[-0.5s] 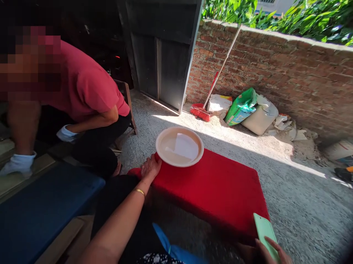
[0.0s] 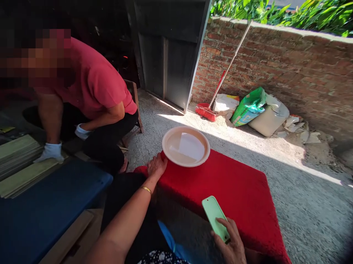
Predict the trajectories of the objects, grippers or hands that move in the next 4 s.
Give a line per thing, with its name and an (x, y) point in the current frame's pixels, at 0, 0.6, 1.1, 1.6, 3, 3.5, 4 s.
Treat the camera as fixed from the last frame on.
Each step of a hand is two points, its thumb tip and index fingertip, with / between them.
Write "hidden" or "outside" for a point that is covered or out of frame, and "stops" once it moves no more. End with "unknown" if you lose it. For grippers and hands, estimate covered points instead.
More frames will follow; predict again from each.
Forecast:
light green scrub brush: (216, 219) (188, 196) (217, 185) (233, 200) (274, 223) (191, 196) hidden
right hand: (214, 230)/(215, 221) (186, 206)/(188, 200) (208, 189)/(213, 188) (231, 202)/(234, 203) (266, 219)/(268, 222) (192, 206)/(192, 200) unknown

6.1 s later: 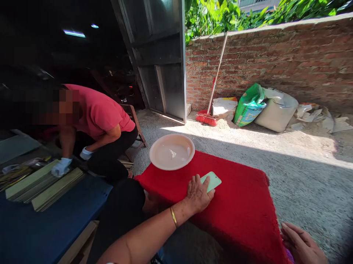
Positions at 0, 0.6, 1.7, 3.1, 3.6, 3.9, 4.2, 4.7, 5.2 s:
light green scrub brush: (209, 183) (189, 173) (219, 173) (201, 154) (252, 171) (200, 155) (241, 171) (200, 160) (270, 205)
left hand: (213, 193)/(208, 177) (194, 180)/(191, 170) (223, 182)/(217, 172) (208, 157)/(202, 153) (258, 177)/(250, 169) (207, 158)/(201, 154) (246, 178)/(238, 169) (207, 164)/(202, 159) (276, 215)/(262, 200)

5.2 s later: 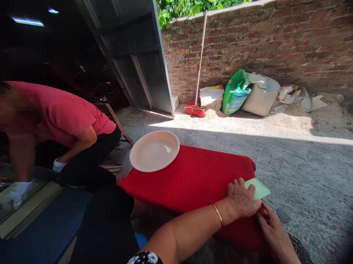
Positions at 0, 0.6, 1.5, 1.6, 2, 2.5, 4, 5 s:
light green scrub brush: (255, 190) (219, 173) (214, 229) (213, 244) (231, 232) (254, 212) (254, 225) (173, 205)
left hand: (260, 199)/(248, 186) (223, 181)/(216, 171) (208, 245)/(210, 223) (207, 259)/(209, 236) (208, 246)/(214, 218) (189, 222)/(201, 204) (175, 211)/(183, 194) (154, 189)/(158, 190)

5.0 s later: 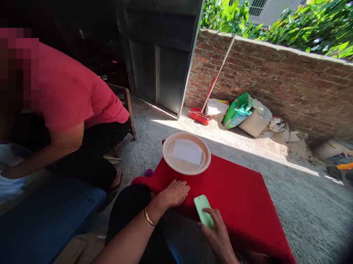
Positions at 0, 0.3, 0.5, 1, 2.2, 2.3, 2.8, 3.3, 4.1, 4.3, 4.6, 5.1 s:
light green scrub brush: (204, 211) (228, 203) (194, 198) (214, 178) (275, 238) (280, 242) (281, 244) (279, 248) (285, 248) (278, 247) (246, 235) (222, 242)
left hand: (186, 193)/(187, 194) (170, 182)/(171, 184) (168, 179)/(169, 181) (166, 176)/(168, 178) (184, 206)/(193, 186) (184, 206)/(192, 186) stops
right hand: (205, 221)/(204, 211) (220, 205)/(225, 203) (191, 206)/(192, 198) (207, 180)/(210, 179) unknown

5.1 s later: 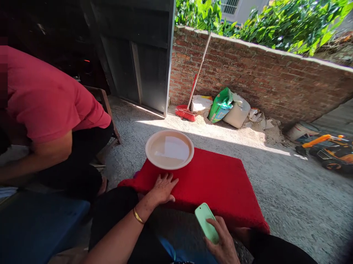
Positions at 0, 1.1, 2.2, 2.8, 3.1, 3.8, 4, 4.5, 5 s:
light green scrub brush: (207, 224) (221, 212) (248, 218) (227, 207) (228, 203) (212, 201) (208, 201) (188, 202) (174, 196)
left hand: (173, 200)/(177, 179) (174, 201)/(178, 179) (173, 201)/(177, 179) (174, 201)/(178, 179) (174, 201)/(178, 179) (175, 202)/(179, 179) (175, 202)/(179, 179) (156, 183)/(158, 179) (148, 176)/(148, 174)
right hand: (207, 235)/(205, 221) (215, 220)/(219, 213) (237, 217)/(244, 218) (221, 211)/(226, 209) (223, 208)/(226, 205) unknown

